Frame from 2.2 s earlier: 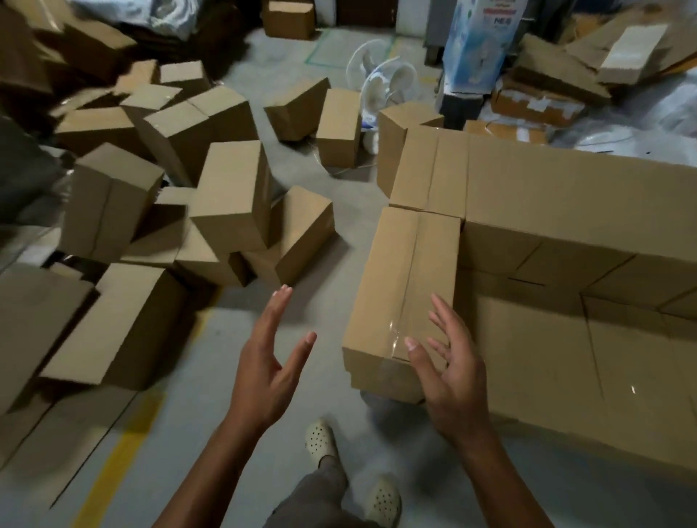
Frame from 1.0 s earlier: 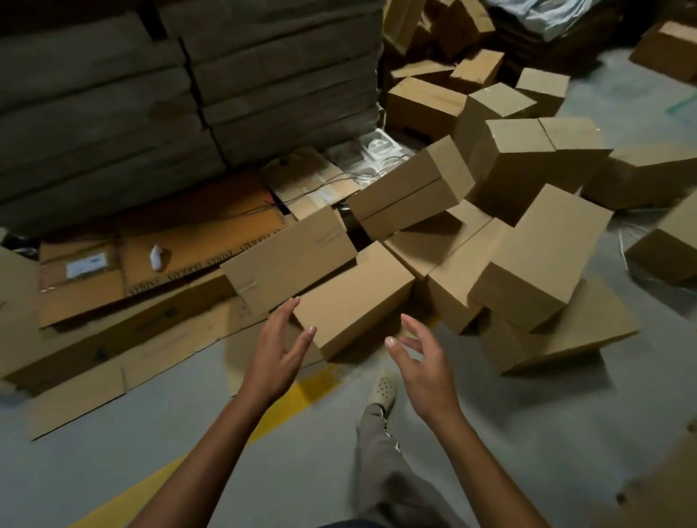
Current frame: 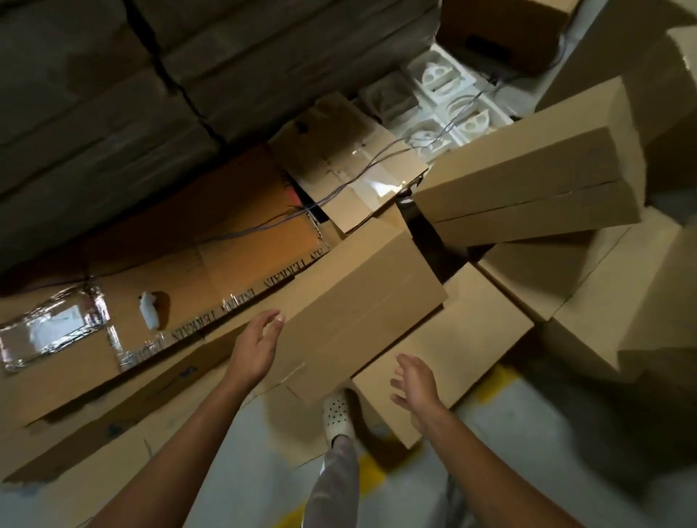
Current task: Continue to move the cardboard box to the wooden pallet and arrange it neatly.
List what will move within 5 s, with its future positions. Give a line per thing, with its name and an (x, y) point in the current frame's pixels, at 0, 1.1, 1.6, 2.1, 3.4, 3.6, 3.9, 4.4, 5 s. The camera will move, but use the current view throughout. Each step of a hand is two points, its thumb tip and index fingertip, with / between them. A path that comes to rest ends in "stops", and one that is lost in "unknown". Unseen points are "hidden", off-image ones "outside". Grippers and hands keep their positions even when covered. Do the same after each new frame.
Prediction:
taped brown cardboard box: (346, 307) (348, 299) (324, 311) (405, 390) hidden hidden hidden hidden hidden
left hand: (279, 314)/(278, 308) (279, 288)/(287, 300) (272, 232)/(298, 244) (355, 235)/(389, 268) unknown
right hand: (399, 358)/(397, 359) (357, 350)/(350, 358) (404, 338)/(387, 331) (604, 468)/(583, 415) unknown

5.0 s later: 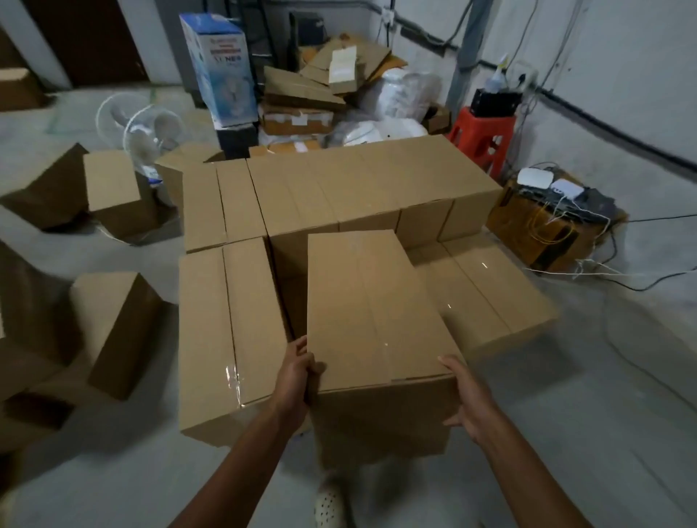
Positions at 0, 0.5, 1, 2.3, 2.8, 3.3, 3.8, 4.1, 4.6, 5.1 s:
taped brown cardboard box: (376, 343) (356, 310) (348, 304) (342, 298) (341, 296) (339, 295) (341, 297) stops
brown cardboard box with shiny tape: (231, 332) (231, 332) (231, 332) (233, 328) (244, 323) stops
left hand: (316, 362)/(315, 338) (326, 353)/(314, 334) (329, 365)/(310, 345) (217, 364)/(184, 365) (230, 359)/(198, 358) (230, 359)/(199, 354) (229, 361)/(196, 361) (228, 363)/(197, 360) (227, 364)/(197, 360) (266, 350)/(243, 338)
right hand: (432, 355)/(434, 365) (408, 338)/(414, 341) (400, 348)/(402, 340) (325, 361)/(323, 347) (317, 394)/(317, 344) (315, 392)/(314, 342) (312, 385)/(313, 346) (313, 388)/(312, 348) (319, 391)/(310, 351) (320, 363)/(318, 341)

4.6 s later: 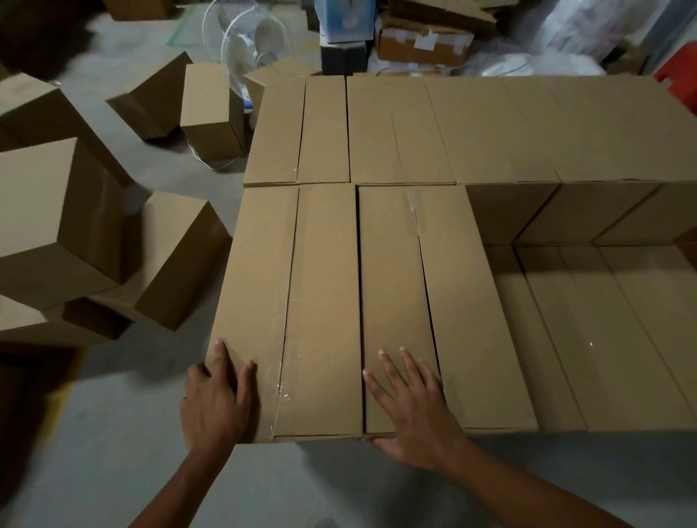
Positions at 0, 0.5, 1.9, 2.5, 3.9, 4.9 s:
brown cardboard box with shiny tape: (289, 309) (268, 291) stops
left hand: (248, 362)/(213, 342) (304, 364)/(278, 330) (478, 520)/(367, 382) unknown
right hand: (371, 449)/(371, 375) (383, 410)/(387, 366) outside/(603, 392) unknown

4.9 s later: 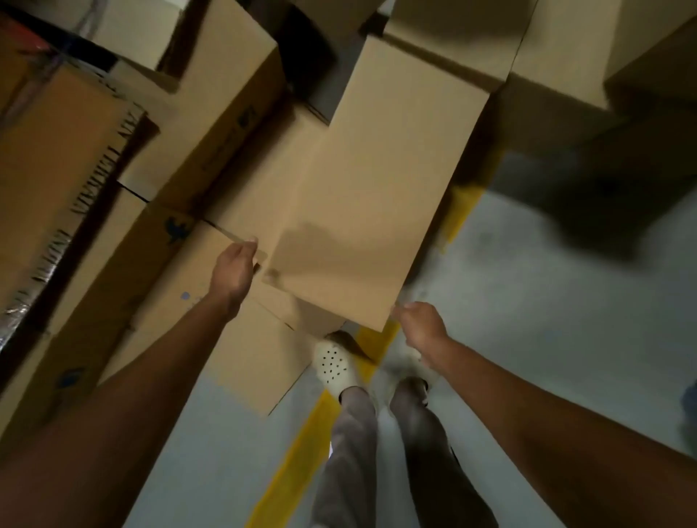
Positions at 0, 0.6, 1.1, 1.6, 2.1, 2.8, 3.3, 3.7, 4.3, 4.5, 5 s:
taped brown cardboard box: (376, 185) (399, 197) outside hidden hidden hidden hidden hidden hidden hidden hidden
left hand: (250, 238)/(256, 246) (258, 223)/(294, 248) unknown
right hand: (391, 306)/(390, 318) (460, 315)/(481, 291) unknown

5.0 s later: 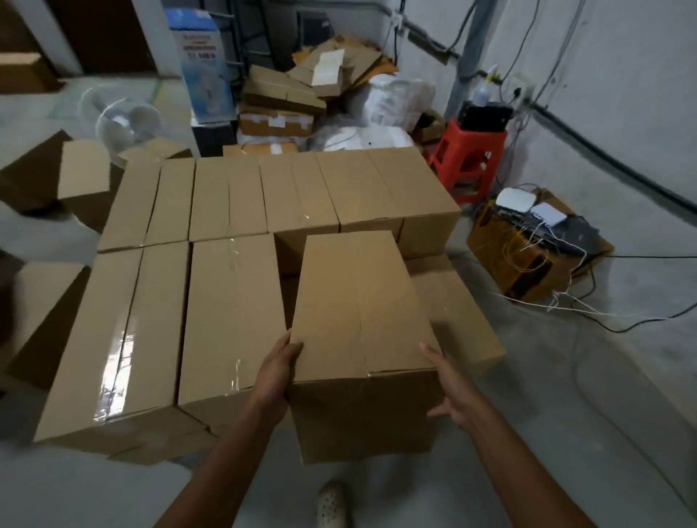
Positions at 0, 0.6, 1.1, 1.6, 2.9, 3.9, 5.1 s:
taped brown cardboard box: (362, 340) (347, 315) (336, 316) (329, 294) (329, 293) (373, 287) hidden
left hand: (298, 342)/(308, 332) (287, 361)/(304, 358) (282, 395)/(300, 402) (273, 371)/(289, 372) (276, 360)/(290, 371) (316, 397)/(270, 375) outside
right hand: (418, 343)/(429, 346) (397, 334)/(395, 343) (391, 367)/(394, 363) (379, 342)/(384, 338) (370, 330)/(375, 331) (369, 363)/(348, 323) outside

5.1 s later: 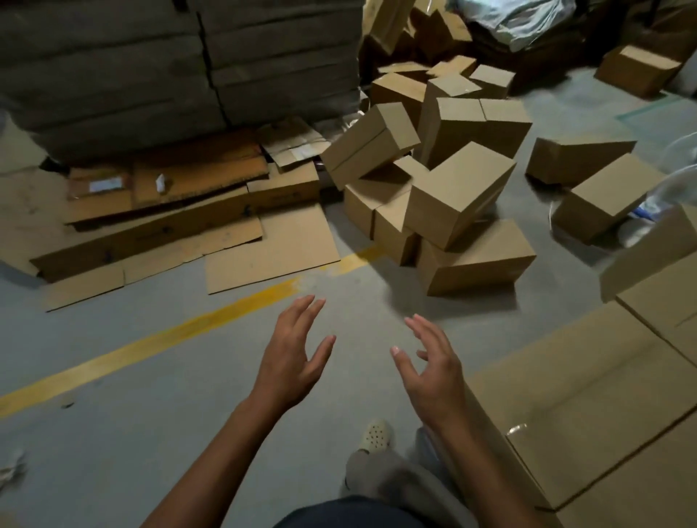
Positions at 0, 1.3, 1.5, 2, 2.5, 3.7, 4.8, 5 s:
taped brown cardboard box: (460, 194) (460, 194) (460, 194) (460, 194) (462, 190) (447, 190) (449, 138) (434, 159)
left hand: (332, 335)/(323, 300) (422, 125)/(420, 123) (433, 134)/(431, 133) (430, 156)/(425, 162) (435, 164)/(433, 178) (416, 164)/(417, 169) (475, 39)/(478, 59) (470, 50)/(473, 74)
right hand: (395, 347)/(404, 318) (452, 159)/(460, 161) (467, 164)/(474, 168) (470, 193)/(473, 200) (471, 181)/(480, 195) (452, 185)/(455, 204) (490, 56)/(501, 87) (464, 97)/(474, 103)

